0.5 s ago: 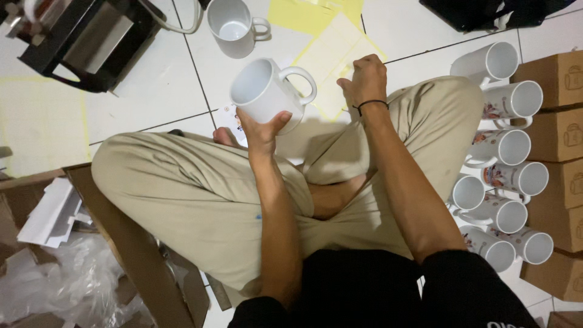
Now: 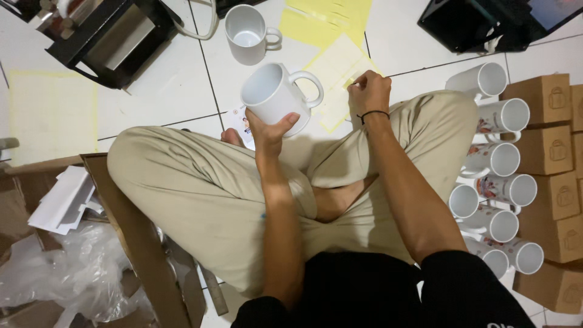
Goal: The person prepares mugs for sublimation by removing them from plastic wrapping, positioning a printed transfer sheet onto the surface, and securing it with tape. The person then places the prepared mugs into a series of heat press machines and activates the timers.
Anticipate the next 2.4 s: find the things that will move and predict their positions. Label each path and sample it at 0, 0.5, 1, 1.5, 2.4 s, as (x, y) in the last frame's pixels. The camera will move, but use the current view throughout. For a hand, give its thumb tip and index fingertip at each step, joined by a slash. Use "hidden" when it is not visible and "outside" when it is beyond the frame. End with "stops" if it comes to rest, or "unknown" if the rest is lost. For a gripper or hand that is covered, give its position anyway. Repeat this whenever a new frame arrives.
white mug with transfer sheet: (275, 98) (272, 98) (273, 101) (244, 231) (254, 231)
small strip of tape: (351, 84) (346, 86) (352, 94) (321, 231) (317, 210)
left hand: (302, 118)/(253, 94) (298, 118)/(257, 97) (296, 126)/(254, 99) (239, 211)/(252, 165) (268, 181)/(280, 179)
right hand: (350, 94)/(357, 87) (349, 95)/(353, 93) (366, 100)/(365, 94) (325, 204)/(322, 213) (297, 185)/(308, 181)

